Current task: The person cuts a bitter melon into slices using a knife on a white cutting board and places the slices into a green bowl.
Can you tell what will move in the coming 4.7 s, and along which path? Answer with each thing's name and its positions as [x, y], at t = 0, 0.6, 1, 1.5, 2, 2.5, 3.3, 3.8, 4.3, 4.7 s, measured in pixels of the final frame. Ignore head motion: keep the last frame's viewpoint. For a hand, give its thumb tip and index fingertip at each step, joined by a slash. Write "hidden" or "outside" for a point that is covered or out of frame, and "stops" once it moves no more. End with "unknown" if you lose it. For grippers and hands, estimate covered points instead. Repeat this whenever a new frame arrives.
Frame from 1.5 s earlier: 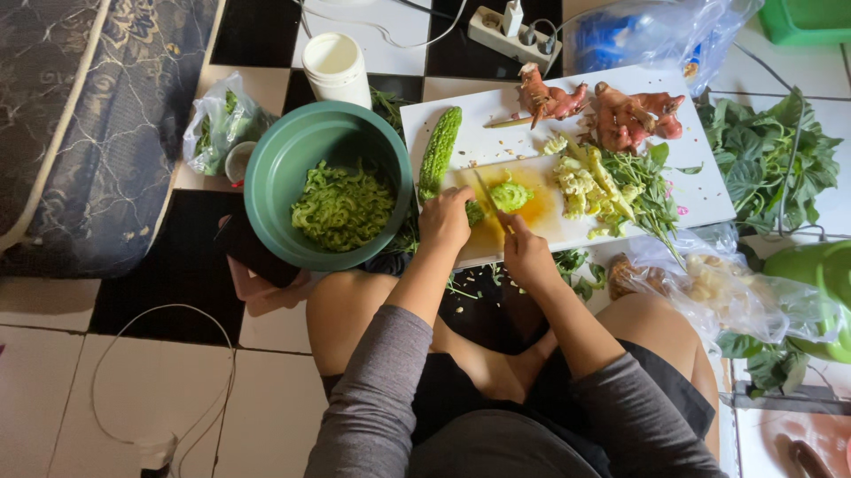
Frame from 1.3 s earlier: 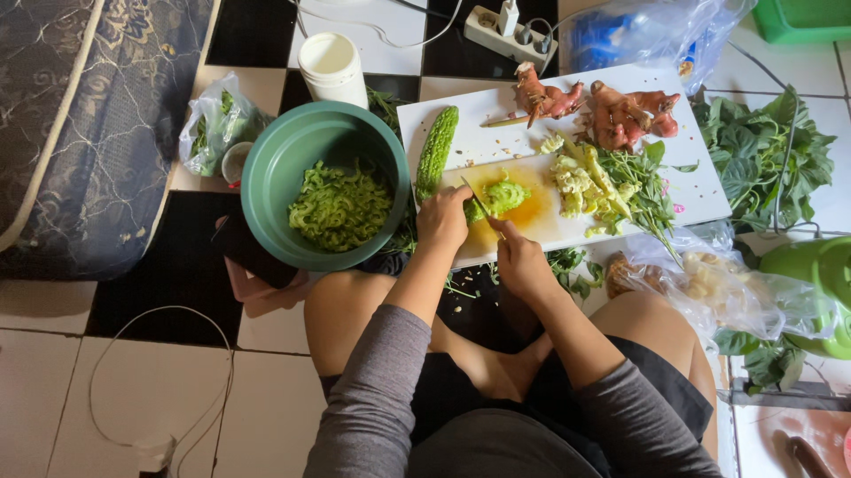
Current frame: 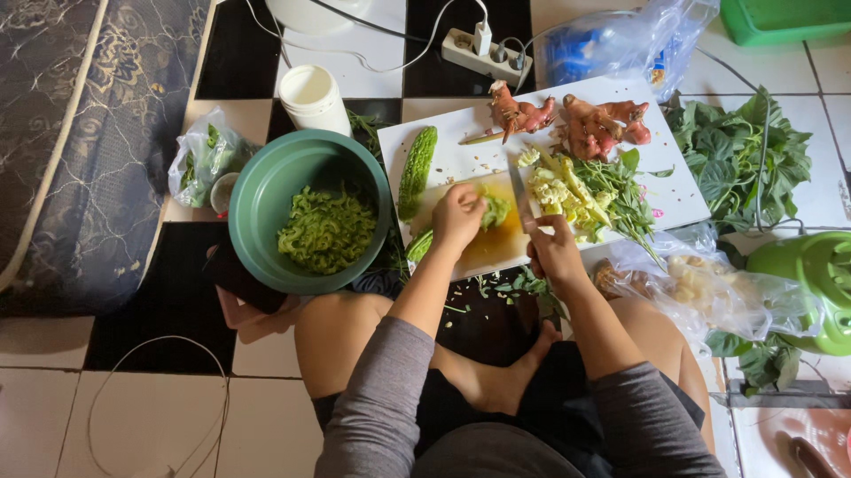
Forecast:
small kitchen knife: [521, 197] [475, 204] [370, 203] [359, 213] [503, 198] [494, 212] [443, 198] [350, 234] [452, 190] [473, 221]
short bitter melon piece: [422, 246] [422, 246] [422, 246] [422, 246] [422, 246] [422, 246] [422, 246] [422, 246] [427, 229] [453, 222]
handful of bitter melon slices: [493, 210] [465, 200] [353, 201] [313, 219] hidden hidden hidden hidden hidden hidden
left hand: [486, 199]/[476, 191] [470, 210]/[461, 183] [365, 206]/[346, 181] [313, 215]/[305, 204] [457, 198]/[456, 184] [469, 230]/[471, 211] [435, 201]/[437, 196] [330, 232]/[329, 217] [426, 216]/[431, 205] [452, 235]/[457, 212]
right hand: [532, 229]/[530, 223] [496, 235]/[493, 226] [396, 230]/[393, 220] [383, 240]/[382, 230] [509, 218]/[512, 207] [512, 241]/[508, 231] [463, 229]/[456, 223] [369, 256]/[367, 248] [466, 224]/[463, 214] [493, 250]/[490, 242]

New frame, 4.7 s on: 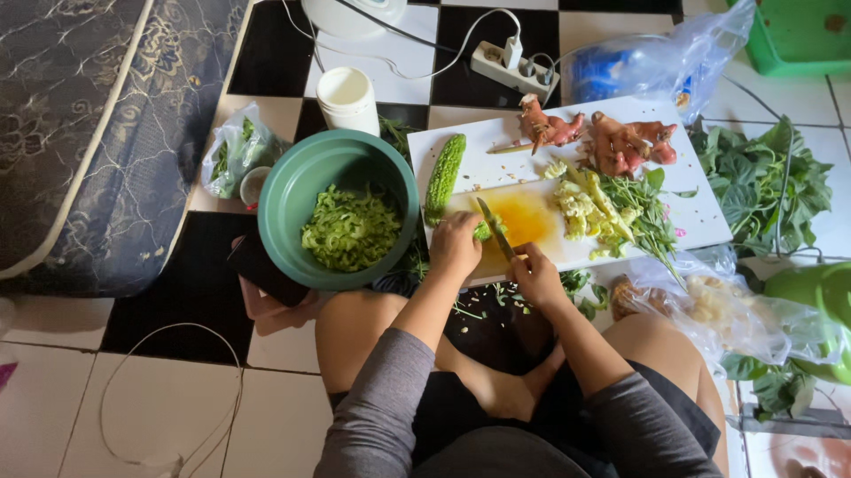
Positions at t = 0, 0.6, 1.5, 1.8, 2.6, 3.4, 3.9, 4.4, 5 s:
small kitchen knife: [496, 231] [508, 215] [510, 221] [499, 218] stops
right hand: [514, 260]/[512, 252] [527, 256]/[518, 234] [522, 253]/[512, 235] stops

